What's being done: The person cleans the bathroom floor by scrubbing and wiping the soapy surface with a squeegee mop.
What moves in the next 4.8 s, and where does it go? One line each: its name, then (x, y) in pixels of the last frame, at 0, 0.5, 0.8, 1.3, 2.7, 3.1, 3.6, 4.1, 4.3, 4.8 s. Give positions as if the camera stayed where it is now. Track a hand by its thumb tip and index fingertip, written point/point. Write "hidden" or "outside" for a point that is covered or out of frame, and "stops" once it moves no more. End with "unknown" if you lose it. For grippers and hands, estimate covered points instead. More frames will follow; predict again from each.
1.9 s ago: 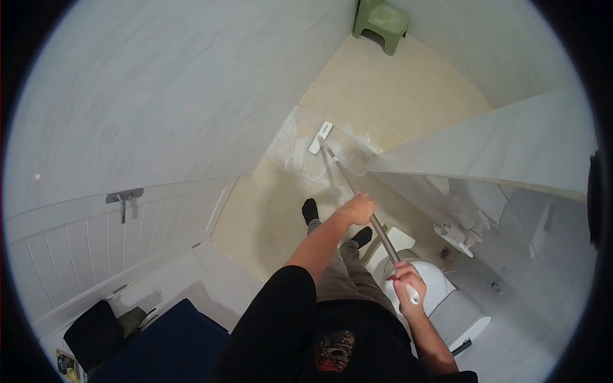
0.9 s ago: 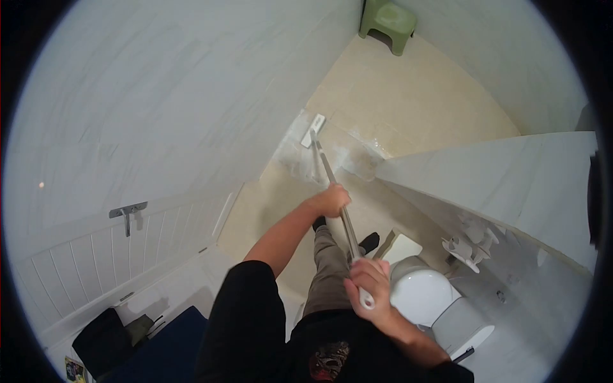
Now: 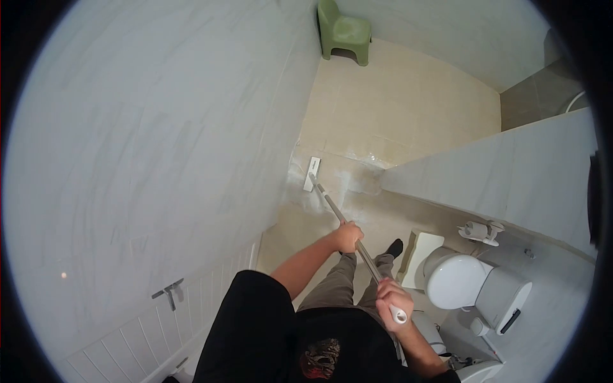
long-handled floor brush with white head: (334, 208) (328, 216) (330, 203) (360, 214) (357, 196) (401, 235) (347, 196) (325, 224) (319, 215) (373, 227)
left hand: (354, 248)/(354, 243) (341, 252)/(342, 249) (343, 239)/(344, 236) (372, 247)/(368, 242) (363, 229)/(363, 224) (410, 273)/(411, 270) (361, 230)/(360, 227) (343, 254)/(343, 250) (333, 242)/(333, 239) (394, 259)/(393, 255)
right hand: (378, 297)/(384, 304) (360, 312)/(365, 318) (363, 288)/(370, 291) (409, 300)/(413, 305) (399, 285)/(404, 293) (445, 334)/(446, 339) (396, 279)/(400, 287) (377, 301)/(384, 305) (364, 290)/(372, 294) (429, 314)/(433, 320)

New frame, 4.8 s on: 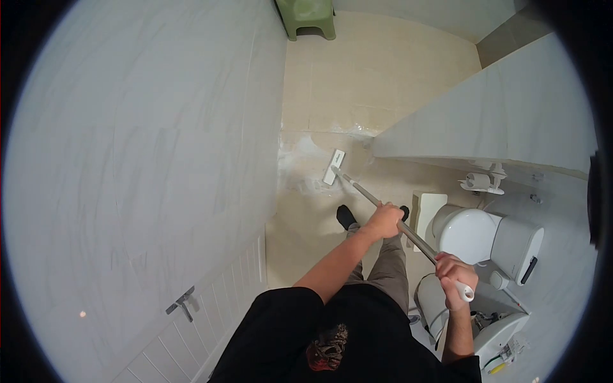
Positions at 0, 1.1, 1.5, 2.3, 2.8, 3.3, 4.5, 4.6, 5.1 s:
long-handled floor brush with white head: (368, 195) (355, 194) (389, 243) (391, 252) (368, 253) (362, 255) (354, 273) (354, 262) (353, 269)
left hand: (397, 225)/(395, 221) (372, 226)/(371, 220) (398, 267)/(396, 263) (355, 284)/(362, 268) (236, 273)/(232, 261) (256, 310)/(254, 310) (123, 327)/(109, 351) stops
right hand: (441, 277)/(447, 283) (402, 288)/(407, 294) (427, 345)/(431, 339) (409, 323)/(413, 314) (383, 311)/(387, 304) (378, 313)/(385, 303) (370, 339)/(377, 325) (373, 324)/(379, 310) (369, 332)/(376, 320)

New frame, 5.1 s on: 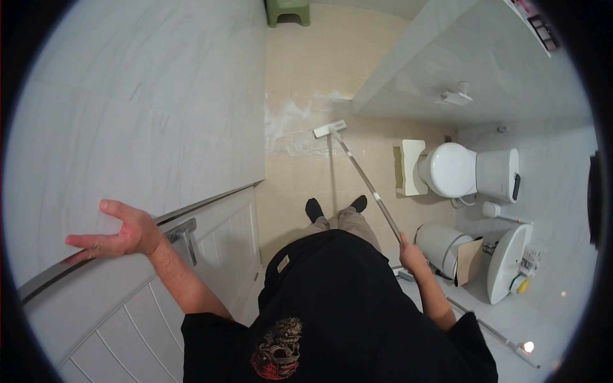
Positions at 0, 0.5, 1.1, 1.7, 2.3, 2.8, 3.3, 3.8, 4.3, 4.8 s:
long-handled floor brush with white head: (367, 181) (366, 154) (391, 196) (390, 190) (385, 186) (371, 175) (360, 172) (355, 169) (353, 158) (345, 141)
left hand: (103, 199)/(64, 237) (103, 197)/(64, 237) (104, 195)/(64, 237) (104, 193)/(64, 238) (103, 194)/(64, 237) (104, 194)/(66, 238) (104, 195)/(65, 242) (106, 196)/(70, 244) (106, 196)/(68, 241) (97, 208)/(66, 249)
right hand: (401, 245)/(402, 232) (390, 210)/(390, 199) (408, 264)/(411, 253) (413, 259)/(415, 247) (412, 252)/(414, 239) (404, 241)/(407, 226) (394, 234)/(396, 222) (399, 230)/(400, 212) (418, 197)/(411, 183) (404, 160)/(393, 150)

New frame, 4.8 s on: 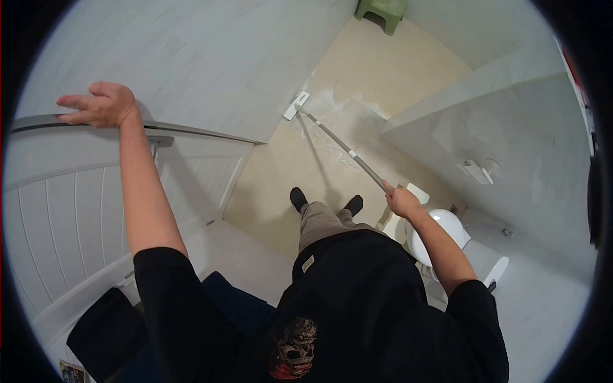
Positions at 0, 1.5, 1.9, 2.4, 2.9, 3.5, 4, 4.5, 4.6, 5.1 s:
long-handled floor brush with white head: (343, 146) (367, 142) (370, 120) (360, 124) (376, 141) (377, 150) (396, 160) (378, 142) (369, 133) (407, 170)
left hand: (95, 85)/(58, 103) (292, 112)/(280, 79) (378, 146)/(374, 146) (373, 150)/(368, 151) (382, 169)/(379, 167) (382, 181)/(382, 180) (402, 192)/(401, 190) (377, 172)/(378, 170) (362, 162)/(366, 159) (410, 206)/(411, 202)
right hand: (388, 196)/(384, 180) (388, 199)/(379, 175) (409, 195)/(399, 151) (388, 166)/(393, 164) (414, 184)/(415, 188) (415, 202)/(418, 206) (441, 208)/(440, 212) (413, 190)/(414, 193) (400, 180)/(402, 183) (450, 226)/(449, 230)

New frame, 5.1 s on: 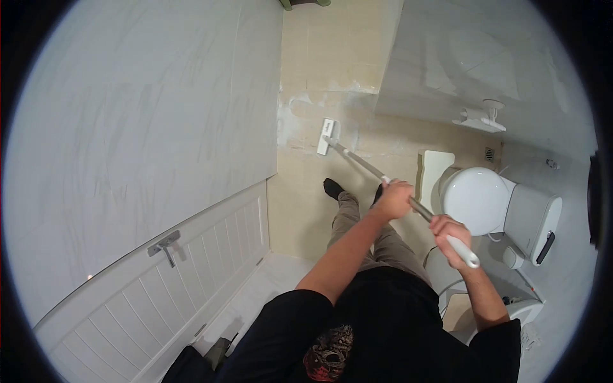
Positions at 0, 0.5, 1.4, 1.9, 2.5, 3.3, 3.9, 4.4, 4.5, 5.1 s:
long-handled floor brush with white head: (377, 173) (325, 149) (354, 153) (379, 147) (378, 136) (377, 138) (336, 118) (302, 103) (293, 106) (346, 130)
left hand: (409, 202)/(407, 198) (344, 169)/(345, 166) (375, 177)/(373, 175) (405, 175)/(404, 173) (410, 168)/(411, 167) (409, 177)/(409, 175) (367, 149)/(366, 148) (334, 129)/(332, 128) (322, 128)/(320, 127) (388, 157)/(386, 156)
right hand: (439, 239)/(441, 241) (365, 195)/(371, 195) (401, 211)/(404, 214) (432, 210)/(434, 214) (446, 192)/(444, 199) (437, 202)/(435, 215) (386, 163)/(389, 172) (346, 146)/(349, 152) (325, 140)/(328, 144) (405, 177)/(413, 184)

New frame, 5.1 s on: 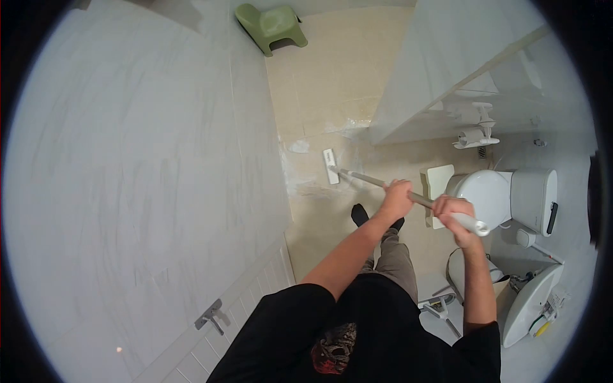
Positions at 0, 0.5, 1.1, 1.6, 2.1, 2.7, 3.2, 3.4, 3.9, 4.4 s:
long-handled floor brush with white head: (377, 183) (324, 191) (354, 203) (426, 188) (375, 199) (381, 212) (394, 218) (395, 232) stops
left hand: (411, 195)/(409, 195) (350, 198)/(348, 199) (374, 211)/(372, 210) (450, 194)/(449, 194) (393, 208)/(394, 207) (399, 220)/(398, 220) (557, 301)/(566, 291) unknown
right hand: (442, 219)/(447, 222) (371, 220)/(377, 222) (408, 230)/(412, 230) (492, 212)/(495, 213) (430, 232)/(436, 230) (432, 255)/(439, 251) (437, 225)/(440, 226) (440, 229)/(443, 229) (435, 219)/(441, 222) (438, 218)/(443, 220)

